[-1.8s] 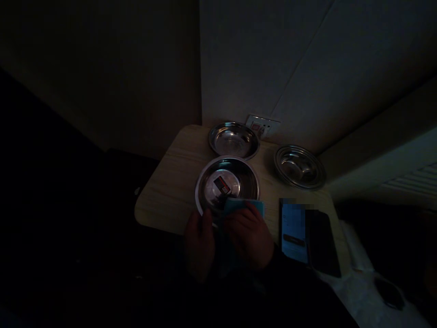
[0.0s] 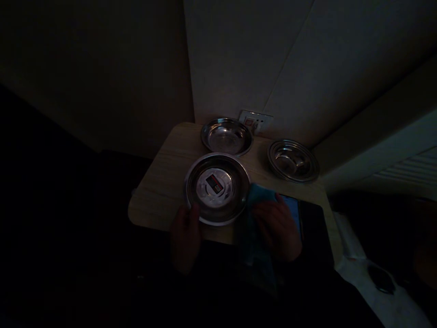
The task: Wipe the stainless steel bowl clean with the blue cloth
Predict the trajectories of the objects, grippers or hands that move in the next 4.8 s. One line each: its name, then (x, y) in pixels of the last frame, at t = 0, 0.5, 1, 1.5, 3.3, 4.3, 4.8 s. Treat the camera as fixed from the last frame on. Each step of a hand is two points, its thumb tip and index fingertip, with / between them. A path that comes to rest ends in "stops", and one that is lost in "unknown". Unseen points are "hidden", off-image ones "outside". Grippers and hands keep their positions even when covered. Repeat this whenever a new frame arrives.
blue cloth: (258, 211) (238, 213) (238, 215) (227, 211) (243, 215) (225, 211) (263, 226)
left hand: (197, 205)/(196, 220) (205, 210)/(208, 221) unknown
right hand: (257, 218)/(249, 213) (232, 225)/(225, 221) (224, 224)/(220, 225) (221, 223)/(217, 223) (229, 225)/(224, 225) (215, 228)/(209, 227) (285, 212)/(278, 205)

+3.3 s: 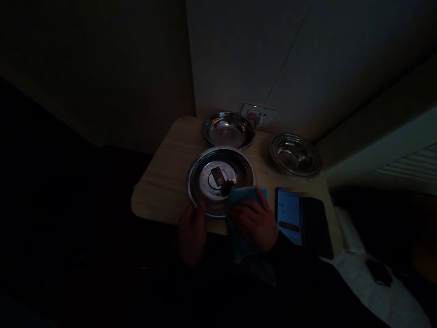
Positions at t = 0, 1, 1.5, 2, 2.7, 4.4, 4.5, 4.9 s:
steel bowl with label sticker: (221, 182) (220, 182) hidden hidden (211, 186) (216, 181) (217, 181) (221, 183)
blue cloth: (243, 207) (225, 204) (262, 217) (262, 220) (277, 207) (235, 193) (234, 195) (233, 197)
right hand: (229, 217)/(224, 217) (215, 219)/(210, 218) (284, 204)/(278, 197) (284, 206)/(279, 201) (302, 188)/(297, 183) (218, 214)/(217, 216) (217, 214)/(215, 215) (225, 219)/(219, 216)

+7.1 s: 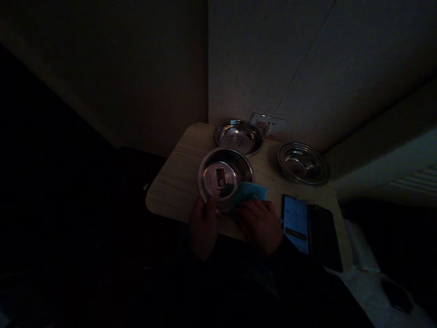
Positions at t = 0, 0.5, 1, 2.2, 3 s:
blue cloth: (246, 195) (256, 192) (247, 196) (256, 195) (261, 193)
left hand: (215, 197)/(216, 206) (210, 198)/(211, 208) (211, 197)/(213, 206) (213, 202)/(215, 210) (214, 206)/(216, 213)
right hand: (237, 216)/(236, 214) (250, 211)/(246, 207) (233, 215)/(232, 214) (237, 215)/(236, 216) (248, 213)/(247, 212)

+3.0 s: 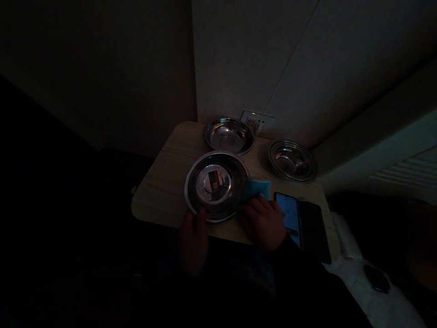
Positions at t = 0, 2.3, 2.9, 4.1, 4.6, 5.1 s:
steel bowl with label sticker: (217, 187) hidden (226, 198) (228, 202) (228, 198) (229, 203)
blue cloth: (252, 193) (248, 219) (245, 205) (220, 201) (223, 191) (250, 189)
right hand: (240, 214)/(239, 212) (239, 201)/(236, 202) (241, 185)/(239, 185) (204, 206)/(199, 210) (207, 198)/(201, 199) (261, 179)/(255, 173)

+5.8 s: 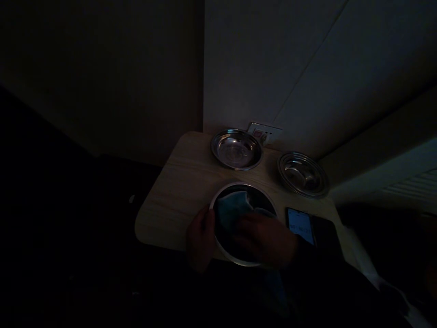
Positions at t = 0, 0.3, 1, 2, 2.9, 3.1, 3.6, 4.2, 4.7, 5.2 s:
steel bowl with label sticker: (244, 224) (243, 224) (243, 224) (242, 221) (241, 223) (240, 218) (240, 218) (238, 216) (242, 221) (241, 215)
blue cloth: (236, 212) (236, 210) (237, 216) (236, 212) (234, 217) (233, 203) (231, 215) (247, 214) (241, 216) (237, 202)
left hand: (211, 210)/(216, 206) (210, 210)/(214, 206) (210, 211)/(215, 209) (209, 210)/(216, 209) (208, 215)/(213, 210) (208, 216)/(213, 210) (207, 215)/(213, 211) (206, 221)/(209, 217) (210, 208)/(215, 206) (210, 210)/(217, 209)
right hand: (239, 230)/(237, 228) (232, 233)/(219, 217) (228, 223)/(225, 223) (223, 217)/(222, 221) (223, 219)/(222, 221) (223, 208)/(222, 209) (222, 219)/(220, 220) (243, 203)/(240, 206) (227, 226)/(224, 228) (225, 204)/(223, 206)

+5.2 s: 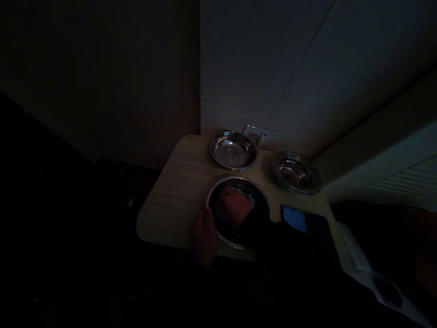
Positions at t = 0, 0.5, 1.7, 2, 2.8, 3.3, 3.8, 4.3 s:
blue cloth: (234, 200) (231, 200) (228, 209) (229, 191) (229, 209) (246, 214) (235, 210) (230, 202)
left hand: (208, 208)/(214, 207) (208, 207)/(216, 209) (206, 210)/(212, 209) (205, 209)/(213, 210) (203, 209)/(210, 206) (205, 216)/(210, 219) (210, 205)/(215, 200) (211, 206)/(217, 206)
right hand: (223, 203)/(220, 205) (221, 205)/(219, 205) (216, 215)/(216, 213) (218, 196)/(216, 192) (222, 221)/(220, 220) (237, 212)/(232, 210) (221, 212)/(219, 212) (221, 204)/(220, 203)

